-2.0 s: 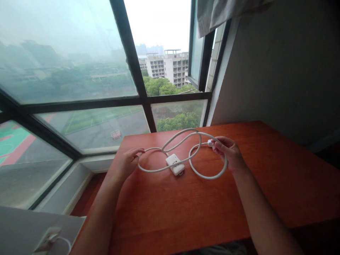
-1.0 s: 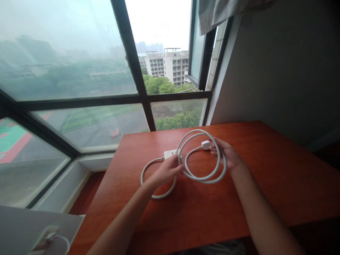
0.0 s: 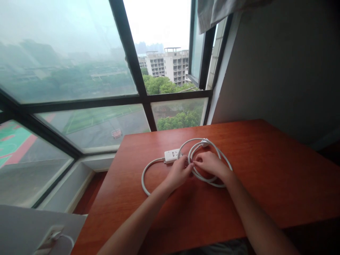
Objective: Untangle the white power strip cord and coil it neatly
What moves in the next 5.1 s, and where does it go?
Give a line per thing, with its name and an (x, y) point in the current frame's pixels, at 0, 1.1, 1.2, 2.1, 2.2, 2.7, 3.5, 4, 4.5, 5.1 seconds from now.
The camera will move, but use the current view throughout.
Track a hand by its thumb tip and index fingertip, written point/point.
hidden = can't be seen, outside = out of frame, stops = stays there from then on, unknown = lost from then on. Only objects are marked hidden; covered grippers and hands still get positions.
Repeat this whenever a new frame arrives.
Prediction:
white power strip with cord: (187, 164) (187, 167) (187, 167) (184, 169) (183, 169) (181, 169) (186, 163) (193, 163) (185, 167) (178, 164)
left hand: (194, 165)/(192, 166) (184, 158)/(186, 153) (183, 157)/(183, 151) (182, 156)/(178, 158) (181, 157)/(177, 157) (177, 158)/(175, 160) (187, 169)/(186, 164) (178, 162)/(180, 164) (190, 171)/(193, 161) (172, 156)/(173, 155)
right hand: (194, 162)/(195, 163) (203, 172)/(202, 172) (202, 173)/(201, 173) (196, 186)/(201, 186) (196, 186)/(202, 186) (195, 182)/(195, 183) (226, 113)/(217, 120) (250, 135)/(243, 133) (229, 164)/(223, 161) (206, 177)/(201, 180)

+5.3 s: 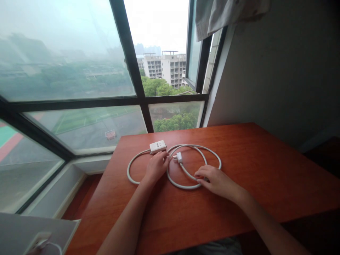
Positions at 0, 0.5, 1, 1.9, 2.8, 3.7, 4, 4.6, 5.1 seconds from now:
left hand: (168, 157)/(170, 156) (180, 168)/(178, 172) (181, 171)/(180, 173) (187, 164)/(189, 161) (183, 152)/(193, 147) (174, 153)/(187, 146) (174, 155)/(187, 146) (173, 156)/(190, 147) (175, 157)/(191, 148)
right hand: (199, 179)/(196, 179) (219, 152)/(216, 151) (220, 153)/(217, 153) (212, 151)/(212, 147) (209, 157)/(206, 148) (206, 159)/(203, 153) (206, 159)/(204, 153) stops

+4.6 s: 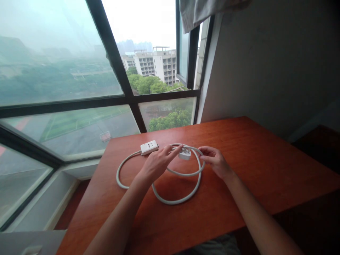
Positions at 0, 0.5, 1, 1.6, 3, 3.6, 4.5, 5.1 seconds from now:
white power strip with cord: (167, 170) (168, 171) (169, 172) (169, 174) (171, 169) (166, 162) (172, 168) (172, 170)
left hand: (165, 157)/(181, 146) (167, 157)/(183, 147) (173, 160)/(186, 149) (182, 162)/(184, 159) (171, 145)/(169, 154) (158, 141)/(158, 148) (181, 160)/(178, 167) (185, 164)/(182, 165)
right hand: (200, 157)/(197, 151) (201, 158)/(198, 152) (193, 160)/(190, 153) (193, 160)/(189, 153) (200, 149)/(198, 146) (203, 154)/(203, 155) (200, 154)/(198, 144) (196, 153)/(190, 152)

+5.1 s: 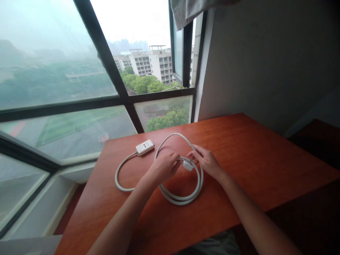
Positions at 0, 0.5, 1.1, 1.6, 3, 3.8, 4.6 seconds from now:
white power strip with cord: (169, 170) (169, 172) (168, 174) (169, 176) (179, 170) (187, 147) (161, 136)
left hand: (182, 163)/(179, 165) (176, 164)/(173, 167) (181, 166)/(178, 168) (182, 170)/(181, 169) (200, 155)/(197, 153) (200, 128)/(186, 132) (145, 107)/(138, 116)
right hand: (193, 152)/(187, 151) (198, 154)/(197, 148) (198, 178)/(205, 175) (203, 173)/(204, 174) (222, 166)/(218, 160) (230, 127)/(222, 131) (191, 153)/(189, 154)

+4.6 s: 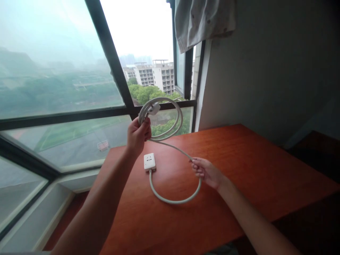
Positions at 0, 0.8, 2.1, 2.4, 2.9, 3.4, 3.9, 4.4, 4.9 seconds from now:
white power strip with cord: (165, 145) (183, 176) (182, 170) (181, 169) (183, 167) (182, 168) (181, 162) stops
left hand: (152, 119)/(146, 126) (179, 167)/(176, 170) (169, 152)/(169, 155) (167, 148)/(166, 155) (168, 152)/(163, 161) (162, 147)/(163, 156) (162, 140)/(164, 149) (167, 144)/(169, 153) (167, 145)/(165, 156)
right hand: (193, 162)/(191, 163) (201, 154)/(197, 158) (196, 159)/(198, 148) (201, 153)/(196, 150) (212, 143)/(207, 144) (211, 144)/(206, 145) (204, 144)/(200, 143) (215, 131)/(213, 138) (217, 132)/(215, 137)

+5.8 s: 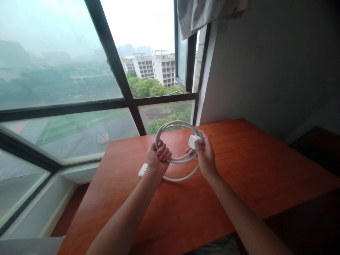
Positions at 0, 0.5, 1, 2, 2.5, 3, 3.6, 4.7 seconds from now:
white power strip with cord: (175, 152) (178, 158) (178, 164) (180, 173) (181, 187) (179, 188) (174, 189) (166, 190)
left hand: (160, 141)/(159, 146) (165, 137)/(173, 145) (172, 139)/(171, 150) (173, 154)/(173, 147) (182, 165)/(178, 160) (180, 161)/(175, 162) (172, 163)/(169, 165) (163, 171)/(160, 174)
right hand: (197, 141)/(197, 132) (195, 141)/(192, 135) (188, 147)/(184, 145) (187, 148)/(188, 153) (182, 156)/(186, 161) (183, 159)/(183, 161) (188, 222)/(173, 194) (176, 203)/(164, 193)

